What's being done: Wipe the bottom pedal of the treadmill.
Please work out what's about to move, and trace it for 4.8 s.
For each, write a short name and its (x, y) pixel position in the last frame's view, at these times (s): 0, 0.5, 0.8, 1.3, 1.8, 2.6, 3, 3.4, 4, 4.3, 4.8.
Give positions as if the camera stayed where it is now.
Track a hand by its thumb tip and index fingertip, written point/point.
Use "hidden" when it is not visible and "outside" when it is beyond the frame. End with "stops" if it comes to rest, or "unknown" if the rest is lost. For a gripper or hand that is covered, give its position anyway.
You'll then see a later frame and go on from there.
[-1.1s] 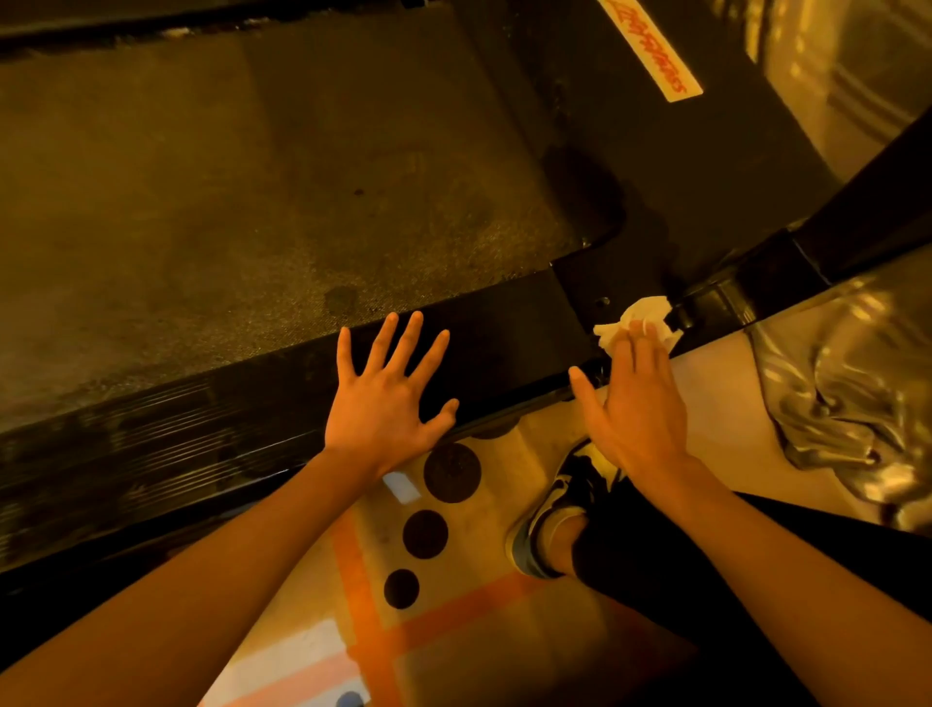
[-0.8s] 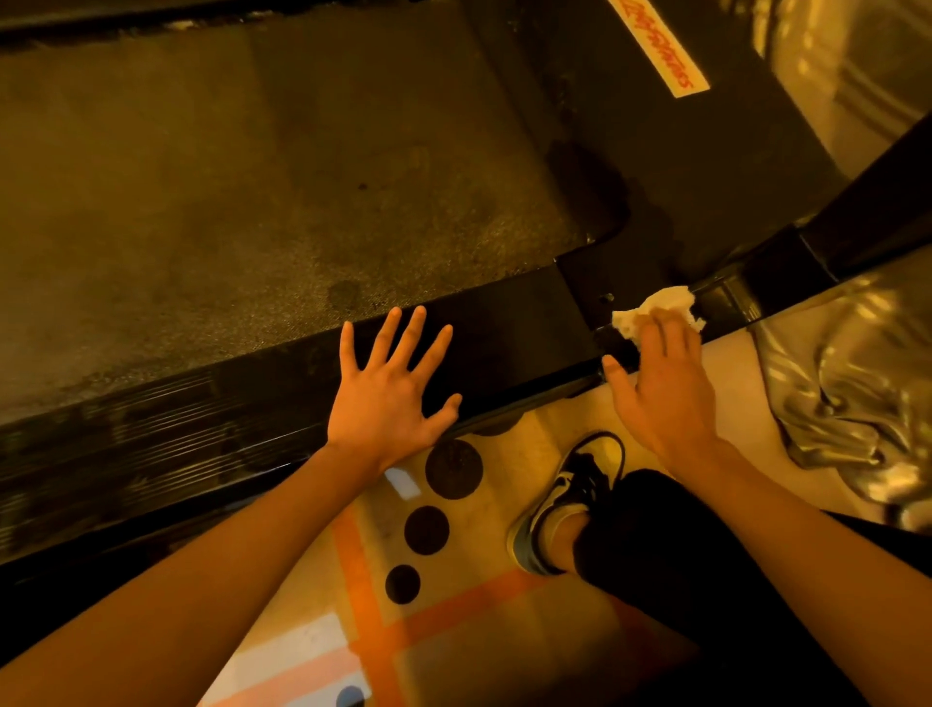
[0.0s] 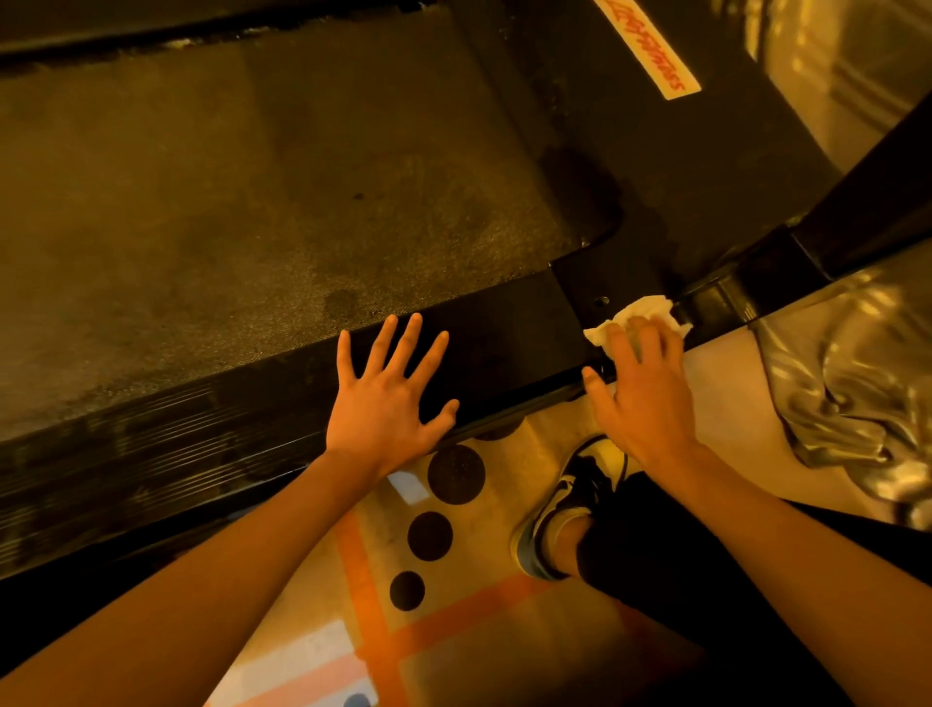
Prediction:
white wet wipe: (638, 322) (659, 315) (607, 329) (711, 283) (691, 315) (683, 311) (671, 335) (619, 370) (665, 303) (571, 322) (595, 288)
right hand: (588, 371)/(609, 336) (600, 358)/(645, 313) (556, 389)/(590, 334) (655, 317)/(703, 285) (631, 345)/(690, 318) (613, 328)/(675, 310) (602, 345)/(661, 331) (558, 384)/(613, 366) (596, 325)/(655, 294) (530, 377)/(559, 323) (549, 334)/(585, 288)

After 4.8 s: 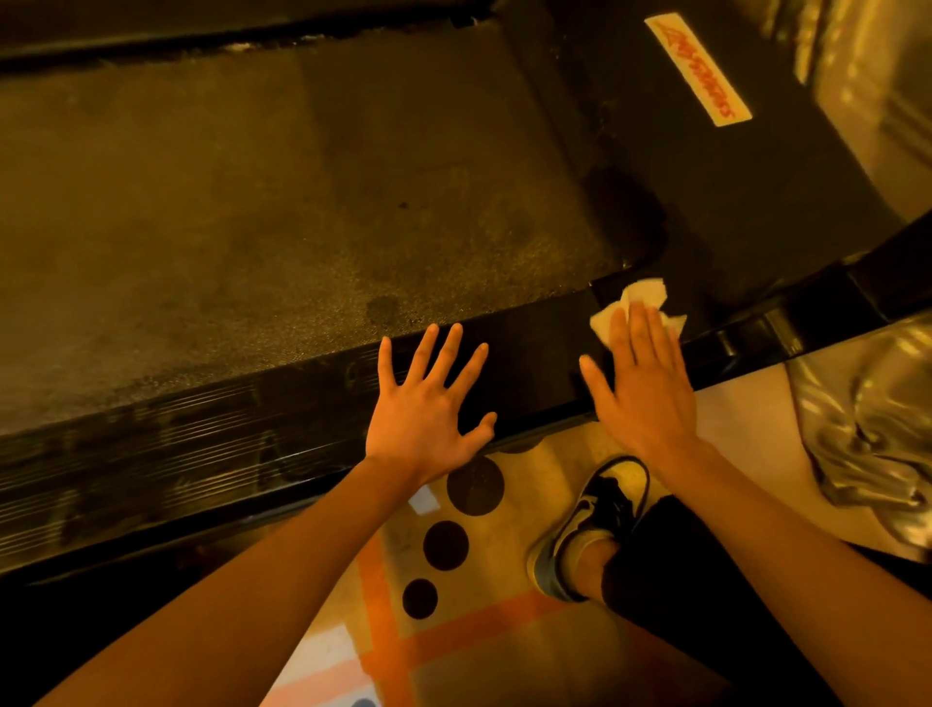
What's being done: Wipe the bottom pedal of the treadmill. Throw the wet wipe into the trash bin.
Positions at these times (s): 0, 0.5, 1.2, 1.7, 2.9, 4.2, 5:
white wet wipe: (638, 312) (634, 321) (611, 371) (488, 371) outside hidden hidden
left hand: (495, 408)/(481, 340) (494, 408)/(482, 341) (494, 408)/(483, 342) (424, 393)/(410, 332) outside unknown
right hand: (589, 355)/(626, 311) (595, 371)/(626, 322) (569, 405)/(606, 363) (471, 370)/(485, 361) outside outside unknown

